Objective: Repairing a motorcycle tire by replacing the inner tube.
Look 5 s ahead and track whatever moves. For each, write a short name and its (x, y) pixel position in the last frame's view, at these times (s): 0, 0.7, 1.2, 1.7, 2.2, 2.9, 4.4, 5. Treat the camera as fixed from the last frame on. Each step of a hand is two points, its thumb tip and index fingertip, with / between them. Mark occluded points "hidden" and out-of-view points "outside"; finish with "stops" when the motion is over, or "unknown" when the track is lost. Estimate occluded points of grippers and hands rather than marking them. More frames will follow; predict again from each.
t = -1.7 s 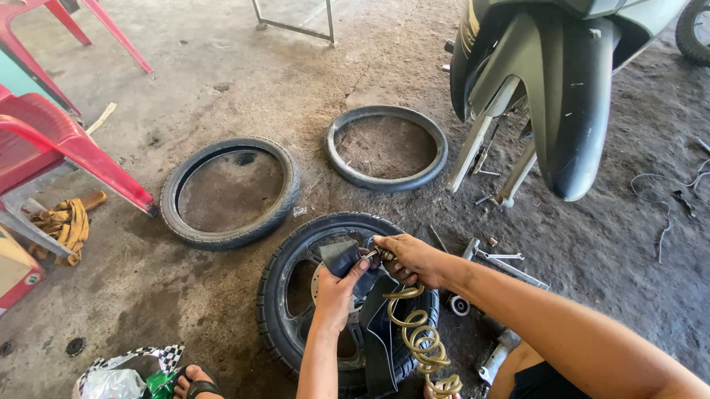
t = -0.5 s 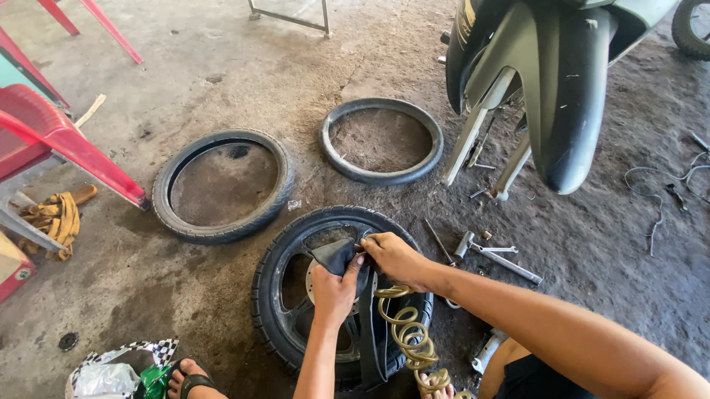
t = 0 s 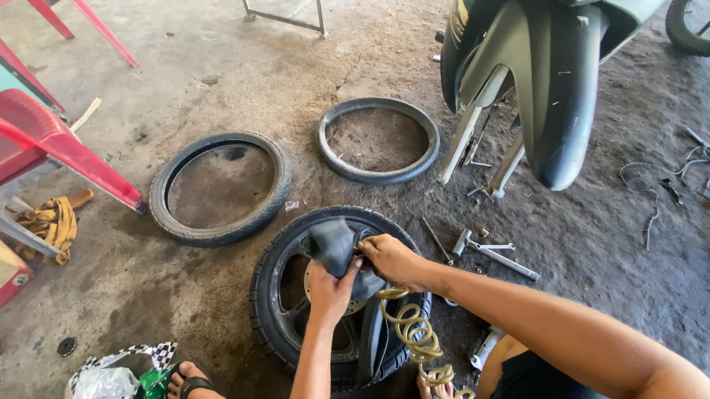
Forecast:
limp black inner tube: (364, 290) (302, 283) (324, 213) (424, 106) (419, 101) (414, 104) (298, 267) (373, 253)
motorcycle wheel with tire and brake disc: (338, 297) (338, 297) (338, 297) (338, 297) (337, 297) (331, 294) (319, 293) (319, 293)
left hand: (359, 260)/(355, 251) (261, 234)/(277, 228) (314, 196)/(320, 189) (343, 254)/(345, 260) (403, 366)/(389, 324) (297, 339)/(297, 332) (204, 220)/(230, 200) (261, 312)/(242, 307)
right hand: (360, 245)/(359, 256) (460, 281)/(466, 281) (413, 233)/(384, 201) (462, 106)/(451, 108) (456, 112)/(454, 88) (442, 104)/(435, 92) (406, 272)/(378, 255) (374, 272)/(392, 249)

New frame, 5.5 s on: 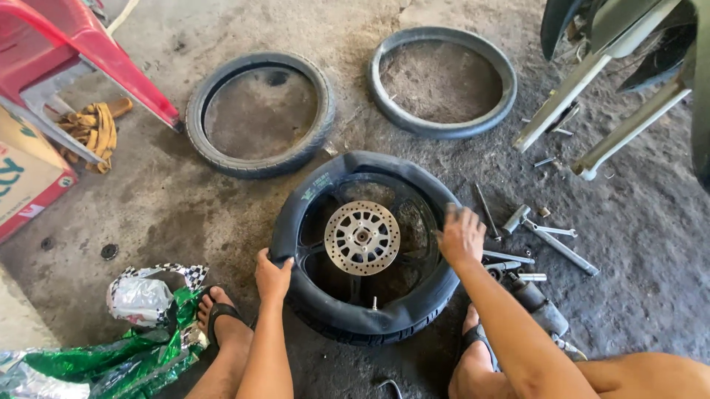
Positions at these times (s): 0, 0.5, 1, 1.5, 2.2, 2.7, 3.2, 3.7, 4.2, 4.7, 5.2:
limp black inner tube: (444, 216) (457, 238) (455, 238) (447, 235) (436, 230) (432, 222) (444, 225) (447, 234) (437, 225) stops
left hand: (291, 260)/(267, 249) (331, 257)/(330, 250) (362, 345)/(368, 317) (354, 349)/(359, 322) (344, 345)/(351, 322) (341, 343)/(348, 324) (288, 309)/(302, 299) (286, 305)/(300, 299) (306, 318)/(320, 312) (316, 349)/(329, 315) (332, 345)/(335, 322)
right hand: (434, 233)/(450, 205) (384, 301)/(385, 291) (386, 298)/(385, 290) (375, 300)/(374, 295) (324, 293)/(329, 290) (306, 308)/(310, 310) (345, 301)/(339, 287) (340, 312)/(336, 315) (336, 314)/(344, 307) (339, 319)/(349, 312) (349, 320)/(351, 306)

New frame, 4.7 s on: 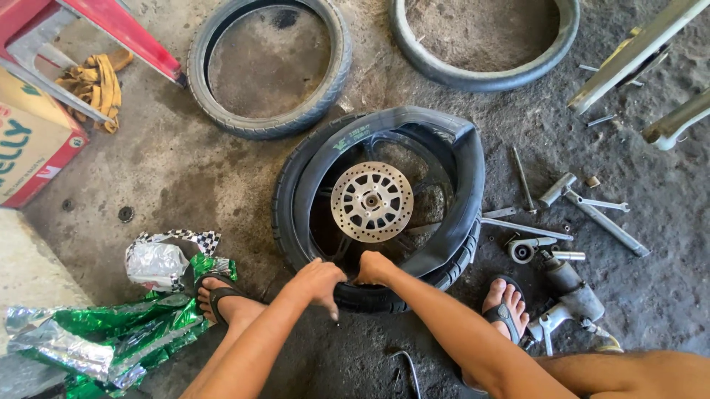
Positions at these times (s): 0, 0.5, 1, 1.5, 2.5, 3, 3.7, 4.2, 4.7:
limp black inner tube: (468, 194) (470, 194) (467, 192) (462, 192) (345, 129) hidden hidden (469, 192) (492, 173)
motorcycle wheel with tire and brake disc: (374, 211) (376, 209) (374, 211) (373, 210) (391, 183) (431, 129) (406, 149) (360, 221) (394, 206)
left hand: (330, 316)/(344, 282) (346, 310)/(351, 289) (352, 314)/(356, 295) (354, 316)/(356, 295) (307, 161)/(292, 148) (431, 180)/(391, 117) (315, 151)/(305, 128) (226, 185)/(248, 180) (286, 218)/(297, 214)
right hand: (357, 284)/(368, 277) (366, 287)/(369, 272) (370, 292)/(367, 281) (372, 292)/(368, 279) (365, 169)/(352, 172) (452, 110)/(420, 128) (388, 140)/(369, 142) (333, 272)/(326, 268) (385, 274)/(378, 268)

